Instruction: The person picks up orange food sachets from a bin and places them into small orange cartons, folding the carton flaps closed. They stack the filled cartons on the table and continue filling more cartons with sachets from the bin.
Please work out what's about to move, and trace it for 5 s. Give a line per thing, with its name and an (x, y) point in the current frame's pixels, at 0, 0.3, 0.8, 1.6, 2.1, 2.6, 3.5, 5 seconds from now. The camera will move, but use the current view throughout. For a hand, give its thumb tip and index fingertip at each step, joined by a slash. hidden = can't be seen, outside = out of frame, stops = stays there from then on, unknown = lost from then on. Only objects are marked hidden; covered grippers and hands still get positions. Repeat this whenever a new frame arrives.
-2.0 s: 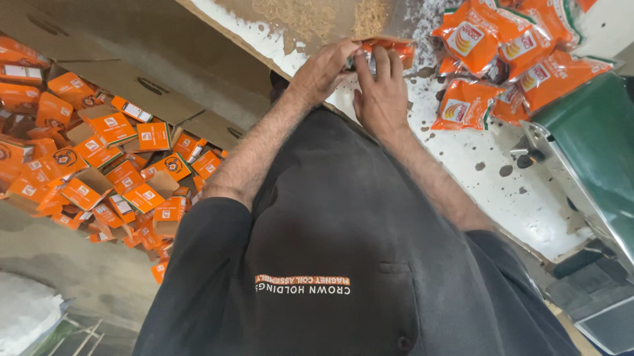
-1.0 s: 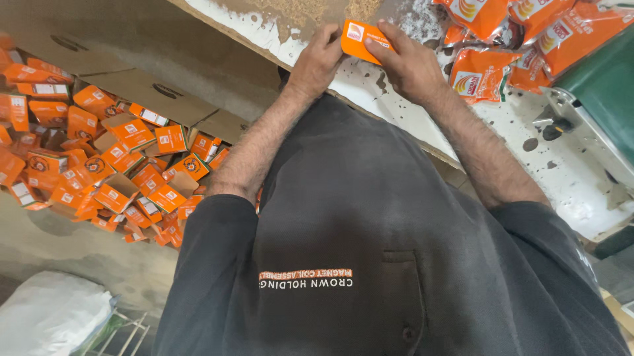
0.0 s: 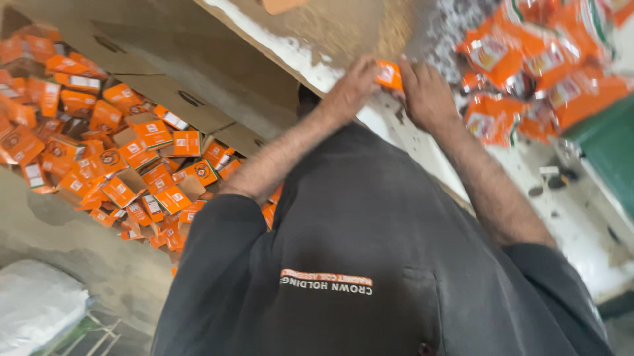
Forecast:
small orange carton: (388, 76) (386, 74) (338, 48) outside outside outside hidden hidden
small orange carton: hidden outside outside (334, 48) (275, 68) (394, 53) (389, 78) (394, 83)
orange plastic sachet: (489, 119) (489, 119) (489, 119) (489, 119) (483, 121) (482, 134) (387, 80) (396, 79)
left hand: (375, 90)/(384, 69) (371, 93)/(377, 82) (350, 82)/(326, 20) outside (269, 76)/(258, 18) (361, 82)/(371, 41) (371, 95)/(373, 66) (377, 100)/(366, 55)
right hand: (392, 96)/(404, 56) (391, 89)/(403, 50) (355, 51)/(367, 16) (388, 58)/(382, 42) (446, 114)/(506, 119) (483, 156)/(490, 120) (408, 82)/(408, 71) (401, 103)/(433, 69)

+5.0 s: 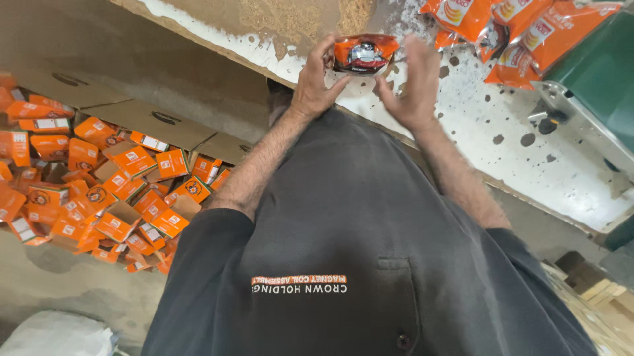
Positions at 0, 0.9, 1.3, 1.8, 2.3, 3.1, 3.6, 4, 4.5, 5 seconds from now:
small orange carton: (363, 57) (364, 56) (361, 64) (365, 58) (363, 70) (361, 65) (353, 66) (317, 33) outside outside
left hand: (350, 79)/(329, 35) (362, 72)/(337, 33) (358, 89)/(335, 40) (340, 79)/(318, 46) (343, 80)/(344, 61) (353, 82)/(359, 42) (340, 86)/(347, 77) (333, 70)/(311, 9) outside outside
right hand: (375, 77)/(398, 35) (376, 67)/(387, 34) (385, 87)/(392, 55) (414, 60)/(407, 50) (377, 104)/(368, 60) (364, 87)/(371, 43) (360, 84)/(369, 38) (328, 36)/(333, 0) outside outside

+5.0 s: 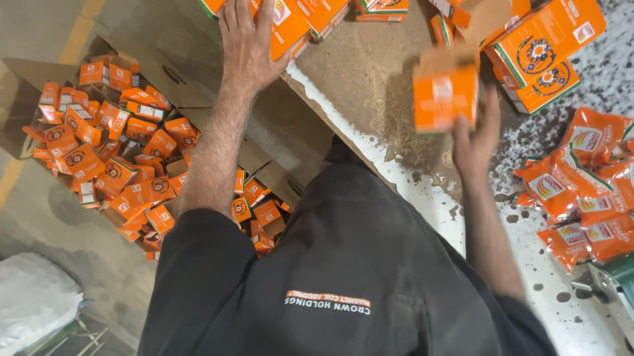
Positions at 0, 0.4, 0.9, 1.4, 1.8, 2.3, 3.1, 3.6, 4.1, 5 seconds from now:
small orange carton: (446, 94) (465, 166) (445, 158) (394, 188) (454, 171) (444, 177) (454, 174) (453, 175) (446, 174) (438, 175)
orange plastic sachet: (551, 185) (551, 185) (551, 185) (540, 170) (480, 192) (447, 188) (460, 175) (445, 178) (446, 180) hidden
left hand: (285, 54)/outside (283, 51)/outside (384, 142)/(370, 90) (386, 182)/(386, 143) (431, 178)/(447, 161) (420, 165)/(437, 156) (437, 179)/(438, 159) (427, 185)/(438, 164) (427, 183)/(434, 165) (430, 186)/(450, 162)
right hand: (462, 120)/(493, 90) (480, 189)/(488, 170) (462, 185)/(475, 164) (530, 177)/(567, 166) (471, 205)/(492, 182) (444, 198)/(452, 175) (458, 179)/(474, 161) (435, 196)/(445, 176) (461, 176)/(469, 154) (432, 190)/(454, 164)

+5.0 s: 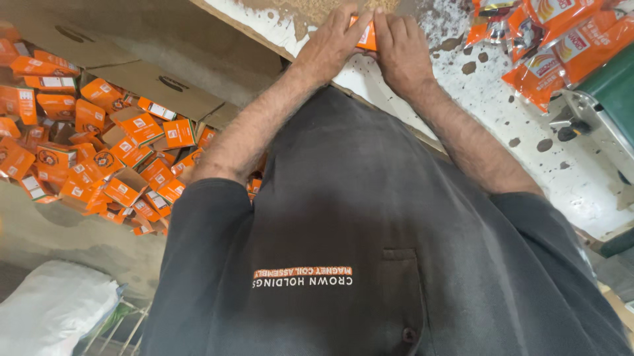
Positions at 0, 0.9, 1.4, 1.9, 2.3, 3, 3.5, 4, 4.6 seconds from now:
small orange carton: (366, 34) (335, 17) hidden hidden hidden hidden hidden hidden hidden
small orange carton: hidden hidden outside outside (297, 59) (365, 22) (364, 29) (366, 41) (381, 36)
orange plastic sachet: (492, 16) (492, 16) (492, 16) (492, 16) (492, 16) (461, 34) (373, 21) (355, 49) (372, 34)
left hand: (362, 53)/(372, 8) (344, 47)/outside outside outside (277, 42)/outside (349, 47)/outside (350, 51)/(343, 7) (341, 53)/(342, 29) (345, 56)/(346, 29)
right hand: (368, 59)/(380, 9) (352, 14)/outside outside outside (394, 33)/(415, 7) (487, 29)/(465, 5) (376, 37)/(373, 30) (363, 47)/(368, 27) (346, 80)/(346, 48)

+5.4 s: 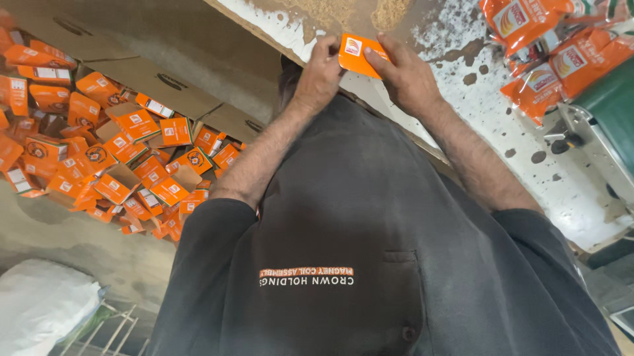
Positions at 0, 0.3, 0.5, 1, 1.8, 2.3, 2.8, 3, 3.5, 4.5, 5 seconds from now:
small orange carton: (363, 55) (364, 57) (360, 49) (359, 49) hidden hidden outside outside hidden hidden hidden
small orange carton: outside outside outside outside outside outside outside outside (316, 36) (371, 8) (368, 18)
orange plastic sachet: (517, 18) (517, 18) (517, 18) (517, 18) (517, 18) (517, 18) (517, 18) (517, 18) outside (436, 35) (358, 39)
left hand: (345, 68)/(347, 48) (349, 73)/(348, 30) (355, 67)/(363, 25) (347, 68)/(350, 54) unknown
right hand: (384, 79)/(367, 53) (366, 86)/(368, 48) (361, 68)/(372, 23) (364, 74)/(374, 24) outside outside outside outside (498, 13)/outside (431, 49)/(443, 5) (376, 38)/(365, 25)

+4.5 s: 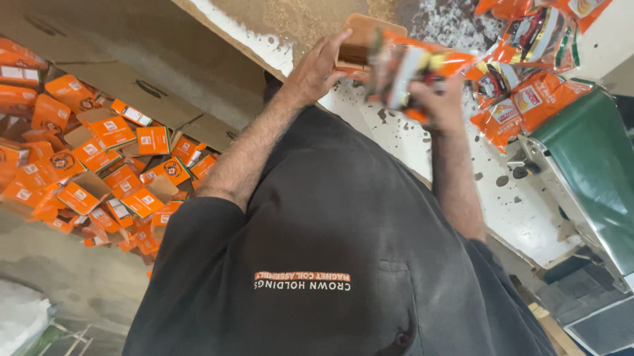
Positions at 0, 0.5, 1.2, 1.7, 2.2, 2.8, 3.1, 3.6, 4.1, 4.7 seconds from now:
small orange carton: (363, 51) (360, 58) (368, 64) (360, 67) (354, 65) (357, 66) (358, 61) outside outside outside
small orange carton: hidden hidden hidden hidden hidden hidden hidden outside outside (287, 86)
orange plastic sachet: (416, 74) (347, 71) (365, 68) hidden hidden hidden hidden hidden hidden hidden
left hand: (345, 76)/(347, 33) (337, 77)/(346, 41) (338, 85)/(348, 50) (338, 81)/(346, 58) (339, 81)/(355, 44) (340, 81)/(348, 71) (340, 85)/(357, 72) outside outside (279, 79)/(261, 28)
right hand: (411, 85)/(423, 48) (363, 71)/(353, 59) (343, 106)/(351, 74) (371, 83)/(365, 58) (356, 86)/(369, 50) (360, 88)/(375, 47) (365, 82)/(376, 43) outside outside (441, 54)/(483, 33)

